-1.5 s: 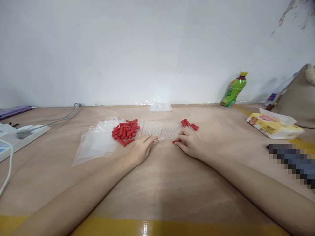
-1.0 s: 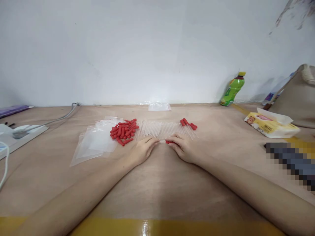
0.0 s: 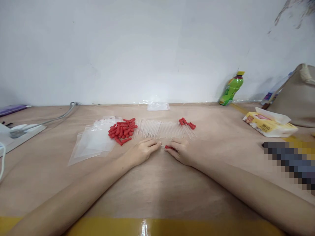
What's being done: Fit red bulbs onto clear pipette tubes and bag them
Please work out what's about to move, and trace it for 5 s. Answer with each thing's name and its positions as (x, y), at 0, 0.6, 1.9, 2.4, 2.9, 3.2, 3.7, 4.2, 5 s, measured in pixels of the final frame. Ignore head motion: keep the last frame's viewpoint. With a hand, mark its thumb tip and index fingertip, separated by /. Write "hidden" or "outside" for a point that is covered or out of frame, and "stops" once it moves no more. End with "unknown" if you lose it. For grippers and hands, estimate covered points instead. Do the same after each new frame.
red rubber bulb: (168, 147) (171, 144) (186, 113) (184, 120) stops
red rubber bulb: (190, 124) (190, 124) (190, 124) (190, 124) (193, 120) (192, 114) (173, 136) (168, 143) (168, 149)
clear pipette tube: (161, 147) (161, 144) (188, 127) (189, 130) stops
clear pipette tube: hidden hidden hidden hidden hidden hidden (157, 138) (159, 143) (161, 149)
left hand: (156, 147)/(162, 145) (157, 146)/(160, 144) (159, 145)/(161, 144) (156, 139)/(155, 138) (162, 125)/(158, 125) (161, 125)/(158, 124) (153, 140)/(155, 140) (153, 146)/(160, 142) (154, 149)/(163, 147)
right hand: (167, 149)/(166, 149) (168, 147)/(166, 146) (182, 116)/(184, 115) (191, 123)/(197, 125) (193, 123)/(197, 125) (191, 115)/(194, 117) (173, 138)/(170, 136) (169, 147)/(162, 144) (168, 151)/(164, 151)

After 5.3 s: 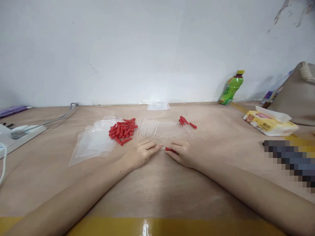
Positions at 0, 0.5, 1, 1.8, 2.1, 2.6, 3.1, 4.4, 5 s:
red rubber bulb: (169, 149) (171, 144) (170, 147) (190, 106) (192, 112) (187, 120) stops
red rubber bulb: (193, 125) (193, 125) (193, 125) (193, 125) (193, 125) (193, 126) (193, 118) (170, 143) (169, 145)
clear pipette tube: (162, 149) (162, 145) (161, 147) (182, 119) (192, 126) (191, 130) stops
left hand: (155, 149)/(164, 146) (155, 148)/(160, 145) (158, 149)/(161, 147) (158, 148)/(162, 138) (158, 149)/(163, 143) (156, 144)/(158, 143) (160, 128)/(156, 128) (152, 145)/(162, 143) (155, 146)/(162, 144)
right hand: (168, 151)/(165, 152) (169, 146)/(166, 147) (167, 150)/(166, 151) (186, 109)/(185, 104) (189, 114)/(190, 113) (191, 121)/(195, 123) (195, 120)/(197, 124) (169, 145)/(165, 145) (168, 146)/(166, 146)

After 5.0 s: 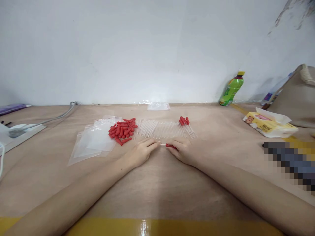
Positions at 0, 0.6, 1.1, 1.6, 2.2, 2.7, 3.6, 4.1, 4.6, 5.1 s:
red rubber bulb: (170, 146) (171, 146) (171, 143) (198, 104) (193, 120) (198, 121) (208, 125) (208, 125) (201, 123) (194, 121)
clear pipette tube: (161, 145) (162, 146) (162, 144) (198, 120) hidden hidden hidden hidden (206, 130) (196, 130)
right hand: (169, 147)/(166, 147) (169, 148)/(166, 147) (167, 146)/(165, 146) (195, 105)/(194, 106) (183, 122)/(191, 117) (189, 122)/(193, 119) (181, 128)/(184, 129) (182, 128)/(184, 133) (205, 125)/(206, 128) (197, 118)/(196, 122)

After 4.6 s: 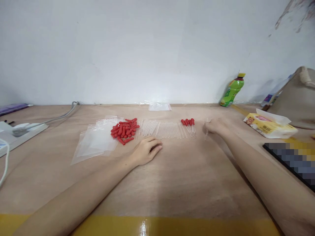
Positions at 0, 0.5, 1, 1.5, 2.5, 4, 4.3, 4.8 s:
red rubber bulb: (202, 124) (195, 121) stops
clear pipette tube: (207, 130) (197, 130) stops
clear pipette tube: hidden hidden hidden (180, 130) (166, 138) (168, 141) (167, 144) (167, 144)
left hand: (161, 147)/(164, 146) (160, 145)/(162, 144) (134, 121)/(133, 120) unknown
right hand: (206, 125)/(207, 128) (198, 119)/(197, 123) (197, 120)/(197, 124) (180, 132)/(183, 133) (173, 141)/(168, 140) (173, 144)/(170, 143) (173, 145)/(170, 147) (172, 145)/(170, 147)

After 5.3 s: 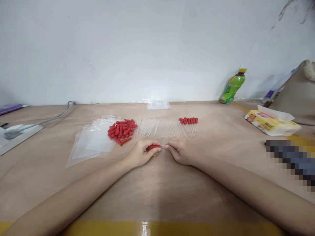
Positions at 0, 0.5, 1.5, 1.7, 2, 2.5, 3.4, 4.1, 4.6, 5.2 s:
red rubber bulb: (154, 147) (161, 136) (196, 120) stops
red rubber bulb: hidden hidden hidden hidden hidden hidden hidden (150, 137) (155, 142) (155, 140)
clear pipette tube: (165, 147) (173, 136) (199, 129) stops
left hand: (161, 149)/(162, 148) (158, 147)/(159, 135) (157, 147)/(160, 139) (157, 147)/(160, 140) (157, 147)/(160, 140) (151, 139)/(151, 137) (129, 129)/(128, 133) (146, 136)/(146, 139) (157, 143)/(159, 144) (160, 143)/(160, 142)
right hand: (166, 146)/(166, 150) (174, 136)/(175, 140) (194, 123)/(200, 128) (195, 122)/(200, 127) (184, 126)/(187, 130) (182, 127)/(183, 127) (176, 141)/(176, 142) (176, 141)/(176, 141) (175, 142)/(169, 141) (172, 146)/(167, 145)

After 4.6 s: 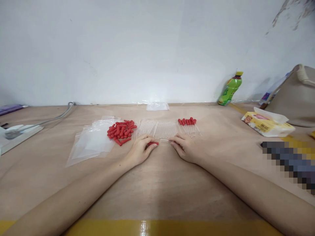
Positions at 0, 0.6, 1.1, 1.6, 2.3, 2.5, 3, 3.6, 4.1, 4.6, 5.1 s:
red rubber bulb: (154, 143) (154, 141) (156, 147) (155, 143) (155, 144) (156, 146) (156, 148) (163, 136) (178, 127) (189, 120) (189, 119)
clear pipette tube: (166, 140) (165, 142) (167, 147) (166, 143) (166, 144) (166, 146) (165, 148) (173, 137) (184, 133) (192, 130) hidden
left hand: (156, 144)/(158, 144) (158, 143)/(159, 143) (160, 149)/(162, 149) (159, 145)/(161, 143) (159, 147)/(161, 143) (160, 149)/(162, 145) (161, 151)/(164, 149) (160, 148)/(160, 133) (160, 149)/(163, 148) stops
right hand: (173, 143)/(168, 141) (171, 147)/(166, 145) (172, 148)/(167, 148) (172, 144)/(169, 144) (171, 145)/(168, 145) (171, 146)/(168, 147) (168, 149)/(167, 151) (175, 137)/(176, 140) (193, 125)/(197, 131) (191, 126)/(196, 132) (180, 128)/(181, 129)

